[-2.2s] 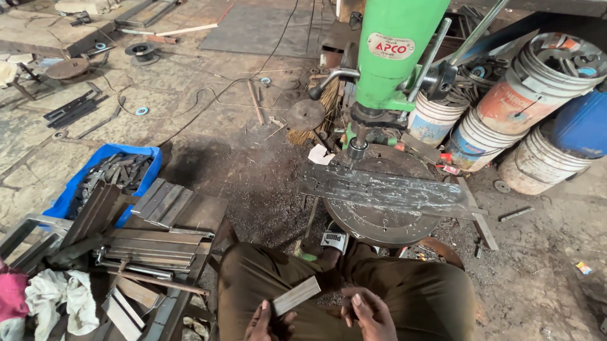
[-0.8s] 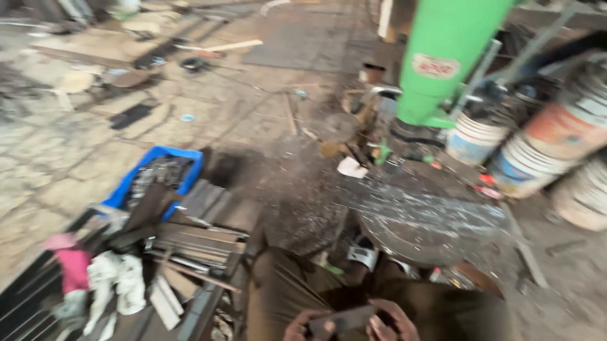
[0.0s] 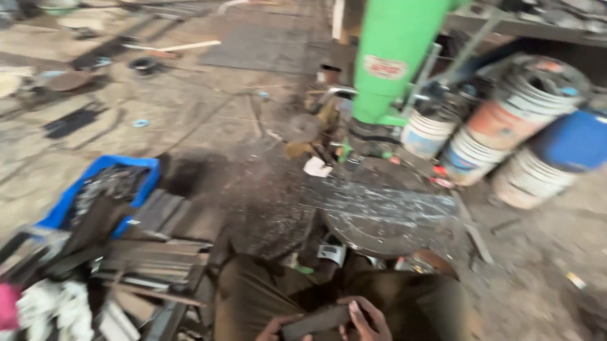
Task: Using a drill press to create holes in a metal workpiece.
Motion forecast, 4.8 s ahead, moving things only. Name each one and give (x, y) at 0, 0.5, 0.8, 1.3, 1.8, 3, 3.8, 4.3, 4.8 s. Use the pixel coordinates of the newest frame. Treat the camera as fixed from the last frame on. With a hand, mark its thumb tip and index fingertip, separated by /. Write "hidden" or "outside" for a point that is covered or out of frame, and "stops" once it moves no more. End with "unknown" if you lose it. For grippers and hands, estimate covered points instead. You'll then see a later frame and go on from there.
flat steel bar: (316, 322) (308, 324) (307, 324) (309, 324) (309, 327) (313, 323) (288, 217) (297, 192) (304, 200)
left hand: (280, 327)/(300, 317) (298, 335)/(292, 322) (298, 337)/(292, 323) (296, 338)/(292, 324) (296, 339)/(295, 333) (310, 339)/(302, 313) (283, 227)/(280, 212) (294, 199)/(293, 190) (303, 205)/(301, 197)
right hand: (350, 305)/(340, 304) (345, 306)/(335, 308) (358, 301)/(338, 308) (344, 308)/(334, 317) (353, 305)/(334, 310) (338, 311)/(336, 306) (340, 313)/(336, 311) unknown

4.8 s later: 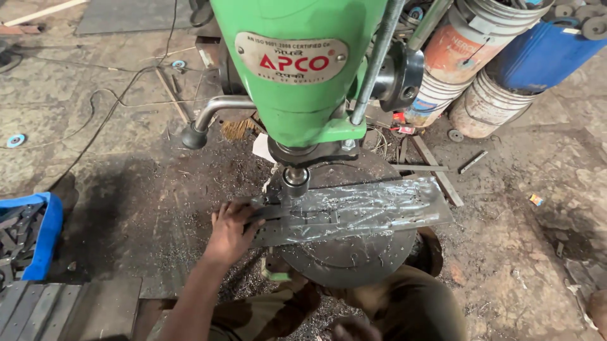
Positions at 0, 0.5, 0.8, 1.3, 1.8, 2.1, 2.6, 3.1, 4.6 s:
flat steel bar: (261, 214) (261, 213) (259, 209) (259, 212) (261, 212) (262, 210) (261, 211) (262, 210) (284, 240)
short steel strip: (312, 217) (315, 217) (314, 214) (321, 213) (333, 211) (335, 206) (334, 206) (333, 209) hidden
left hand: (261, 222)/(257, 210) (260, 220)/(252, 206) (258, 220)/(252, 204) (259, 224)/(255, 205) (259, 224)/(253, 205) (260, 223)/(253, 204) (259, 223)/(253, 206) (260, 223)/(253, 205) (269, 239)/(261, 216)

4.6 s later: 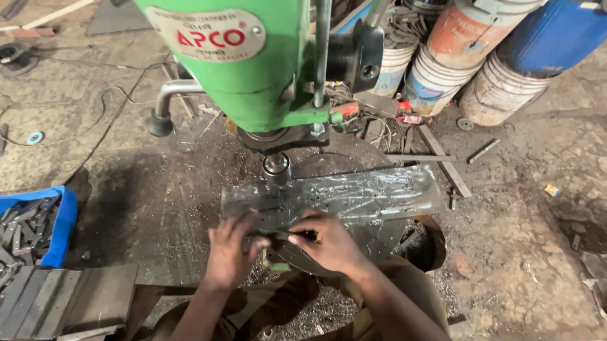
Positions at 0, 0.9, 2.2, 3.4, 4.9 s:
flat steel bar: (273, 234) (254, 217) (283, 212) (277, 213) (282, 213)
left hand: (259, 234)/(252, 210) (239, 221)/(218, 215) (271, 224)/(260, 207) (266, 224)/(260, 209) (263, 226)/(263, 209)
right hand: (291, 241)/(292, 234) (307, 213)/(308, 209) (311, 212)/(309, 207) (303, 210)/(302, 208) (298, 222)/(301, 201)

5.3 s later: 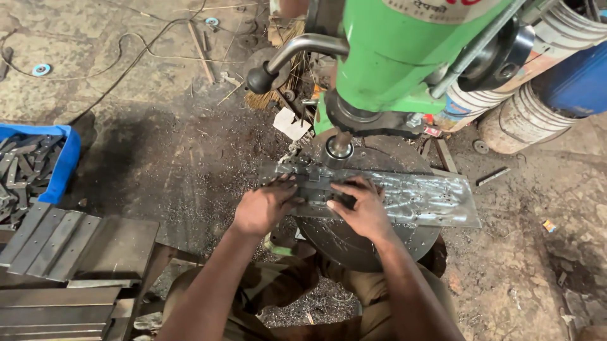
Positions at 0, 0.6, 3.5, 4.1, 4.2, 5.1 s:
left hand: (292, 205)/(294, 188) (292, 206)/(293, 187) (304, 197)/(297, 186) (306, 197)/(297, 188) (306, 195)/(298, 186) (297, 193)/(298, 184)

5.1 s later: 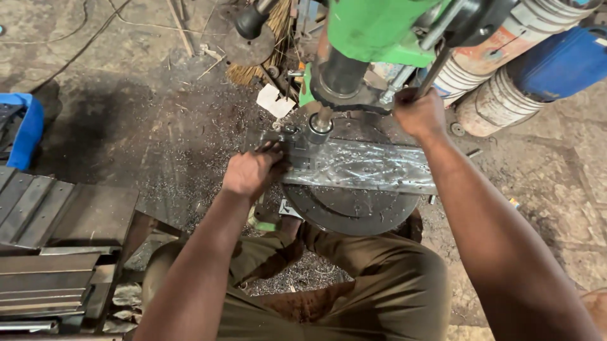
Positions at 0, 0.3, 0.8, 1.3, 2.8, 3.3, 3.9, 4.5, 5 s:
flat steel bar: (296, 162) (296, 164) (293, 161) (292, 161) (287, 165) (290, 164) (287, 158) (288, 156) (285, 150)
drill press feed lever: (432, 73) (436, 72) (433, 69) hidden hidden (438, 113) outside outside outside
left hand: (279, 167)/(280, 159) (275, 165)/(281, 155) (276, 167)/(280, 154) (281, 169)/(279, 159) (260, 169)/(272, 159) (280, 172)/(275, 162) (282, 162)/(273, 154) (282, 161)/(271, 146) (277, 158)/(267, 138)
right hand: (398, 100)/(400, 101) (403, 96)/(405, 96) (401, 79)/(404, 75) (400, 81)/(410, 73) (406, 40)/(410, 33) (410, 155)/(456, 118) outside outside outside/(606, 43)

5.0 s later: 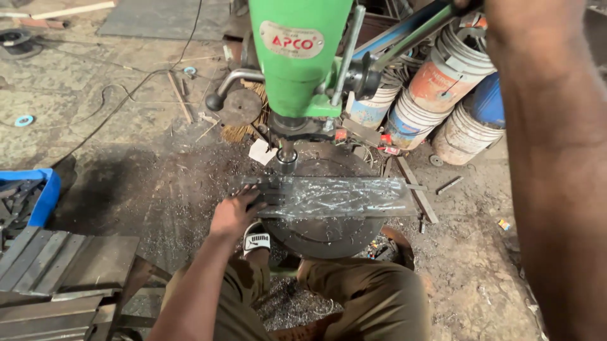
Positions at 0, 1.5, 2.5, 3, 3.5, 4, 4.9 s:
flat steel bar: (271, 199) (262, 215) (271, 215) (275, 216) (274, 217) (274, 216) (284, 219)
drill press feed lever: (418, 36) hidden (439, 39) (439, 39) hidden hidden hidden
left hand: (264, 206)/(255, 190) (256, 211)/(248, 200) (258, 224)/(249, 206) (259, 225)/(254, 209) (257, 225)/(255, 219) (257, 224)/(254, 214) (266, 226)/(260, 217)

